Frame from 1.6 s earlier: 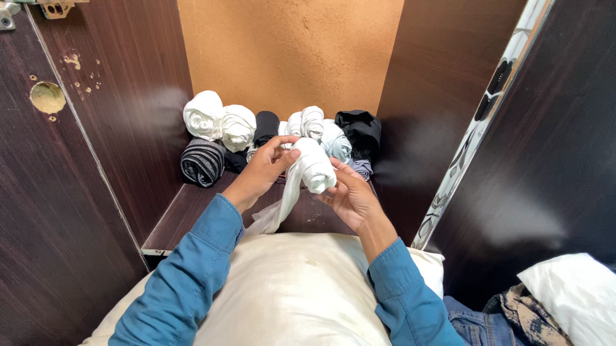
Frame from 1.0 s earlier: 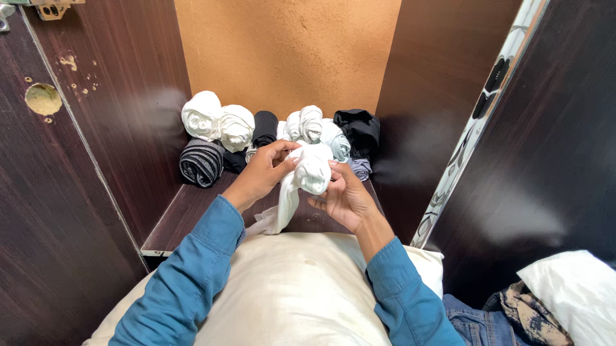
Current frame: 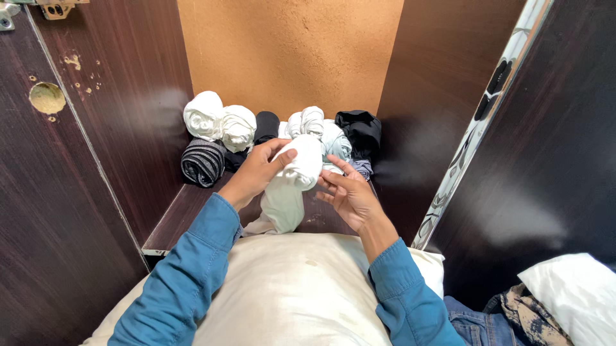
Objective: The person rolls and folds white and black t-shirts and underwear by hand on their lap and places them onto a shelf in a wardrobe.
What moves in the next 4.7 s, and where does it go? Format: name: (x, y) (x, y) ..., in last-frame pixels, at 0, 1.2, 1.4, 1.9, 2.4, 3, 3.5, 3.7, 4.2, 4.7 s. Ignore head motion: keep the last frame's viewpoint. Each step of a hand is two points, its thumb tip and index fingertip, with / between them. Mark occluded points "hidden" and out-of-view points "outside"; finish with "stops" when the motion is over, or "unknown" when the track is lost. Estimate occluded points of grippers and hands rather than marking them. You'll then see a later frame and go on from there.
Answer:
white t-shirt: (296, 171) (304, 172) (306, 178) (311, 194) (305, 181) (304, 179) (305, 189) (305, 192) (303, 184) (306, 180)
left hand: (295, 152)/(300, 147) (302, 161)/(306, 154) (303, 169)/(301, 154) (308, 186)/(302, 156) (305, 177)/(306, 160) (300, 180)/(300, 156) (293, 192)/(298, 164) (297, 189)/(305, 162) (311, 185)/(310, 163) (291, 159)/(298, 160)
right hand: (327, 172)/(327, 156) (335, 161)/(314, 161) (327, 166)/(314, 164) (323, 174)/(326, 176) (342, 165)/(330, 167) (333, 172)/(330, 162) (321, 186)/(331, 170) (325, 182)/(333, 170) (328, 170)/(334, 159) (322, 180)/(336, 152)

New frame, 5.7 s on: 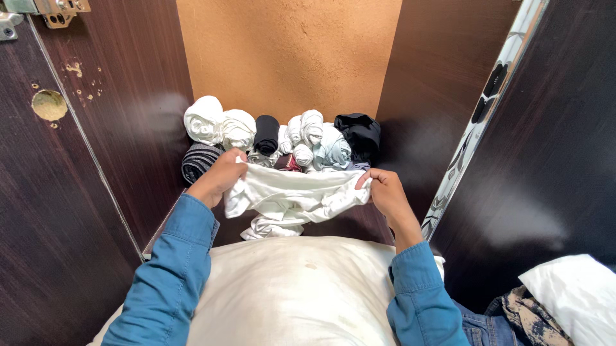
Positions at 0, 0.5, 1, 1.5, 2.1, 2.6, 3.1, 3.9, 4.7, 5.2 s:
white t-shirt: (294, 194) (286, 217) (288, 216) (275, 211) (280, 211) (284, 207) (284, 169) (281, 88) (291, 98) (294, 45)
left hand: (245, 171)/(248, 165) (234, 180)/(235, 173) (242, 223)/(243, 210) (234, 169)/(241, 168) (235, 199)/(239, 179) (219, 178)/(213, 177) (200, 120)/(211, 106) outside outside outside
right hand: (368, 184)/(355, 186) (354, 192)/(355, 184) (329, 234)/(332, 220) (335, 223)/(336, 213) (337, 216)/(341, 201) (362, 195)/(361, 193) (359, 144)/(349, 136) outside outside outside

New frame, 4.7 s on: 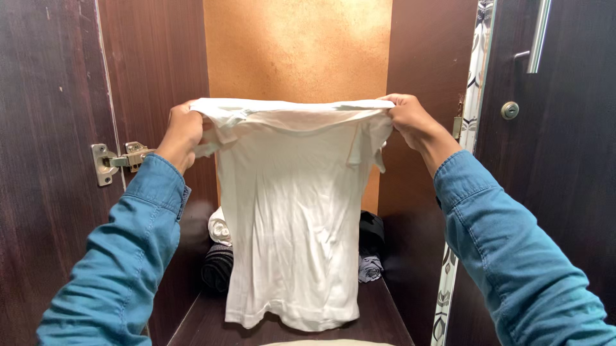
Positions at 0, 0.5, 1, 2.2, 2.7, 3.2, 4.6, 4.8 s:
white t-shirt: (294, 207) (294, 177) (294, 209) (289, 250) (289, 270) (294, 287) (292, 319) (293, 323)
left hand: (200, 116)/(215, 103) (189, 94)/(199, 85) (190, 110)/(200, 106) (200, 172)/(205, 188) (214, 205)/(217, 215) (214, 235)/(211, 252) (245, 286)/(239, 292) (256, 281)/(254, 274)
right hand: (382, 113)/(371, 109) (398, 87)/(382, 74) (386, 101)/(374, 97) (357, 164)/(352, 174) (356, 200)/(354, 209) (351, 230)/(350, 235) (339, 277)/(339, 279) (330, 271)/(327, 275)

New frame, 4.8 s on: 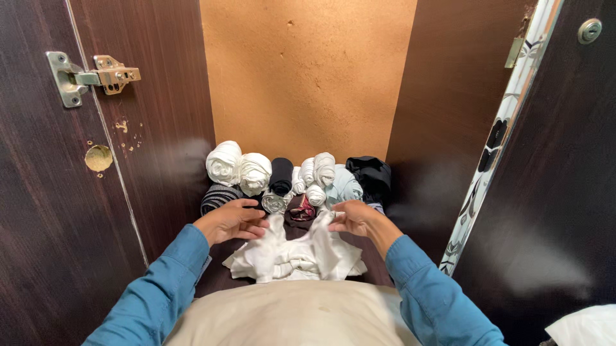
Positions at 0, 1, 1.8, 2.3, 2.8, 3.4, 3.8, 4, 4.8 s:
white t-shirt: (296, 254) (292, 251) (292, 259) (336, 248) (523, 295) outside outside outside outside
left hand: (259, 212)/(257, 205) (266, 273)/(282, 240) (277, 271)/(276, 255) (331, 261)/(330, 240) (512, 298)/(531, 271) outside outside outside (343, 265)/(348, 248)
right hand: (337, 207)/(334, 211) (308, 275)/(306, 239) (306, 273)/(306, 254) (361, 251)/(356, 234) (573, 317)/(576, 294) outside outside outside (381, 263)/(385, 257)

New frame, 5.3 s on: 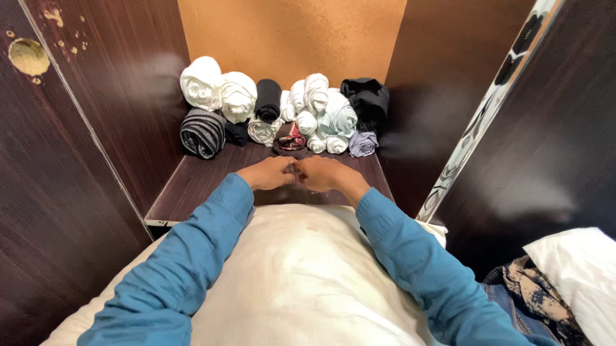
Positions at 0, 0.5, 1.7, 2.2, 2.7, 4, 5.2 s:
left hand: (292, 179)/(296, 169) (288, 190)/(291, 177) (281, 199)/(290, 186) (282, 200)/(292, 187) (283, 201)/(292, 187) (279, 162)/(283, 150) (299, 116)/(297, 111)
right hand: (307, 181)/(300, 178) (297, 187)/(290, 178) outside unknown

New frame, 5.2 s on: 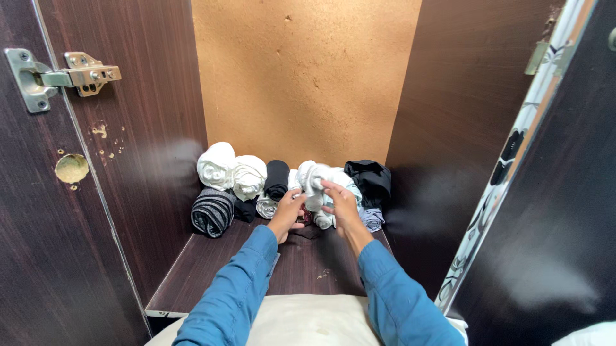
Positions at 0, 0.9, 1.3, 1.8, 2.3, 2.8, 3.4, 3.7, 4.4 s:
small rolled white garment: (316, 185) (329, 234) (329, 236) (328, 227) (330, 229) (334, 244) (324, 240) (324, 237) (309, 242)
left hand: (305, 198)/(302, 193) (314, 224)/(317, 221) (309, 223)/(311, 227) (309, 225)/(309, 230) (303, 228)/(304, 230) (302, 225)/(301, 214) (318, 231)/(314, 223) (317, 232)/(318, 233) (289, 230)/(282, 230)
right hand: (327, 192)/(322, 184) (339, 227)/(328, 227) (341, 229)/(333, 230) (351, 231)/(336, 227) (356, 225)/(337, 223) (340, 228)/(338, 224) (347, 226)/(336, 220) (346, 227)/(333, 223) (344, 235)/(338, 230)

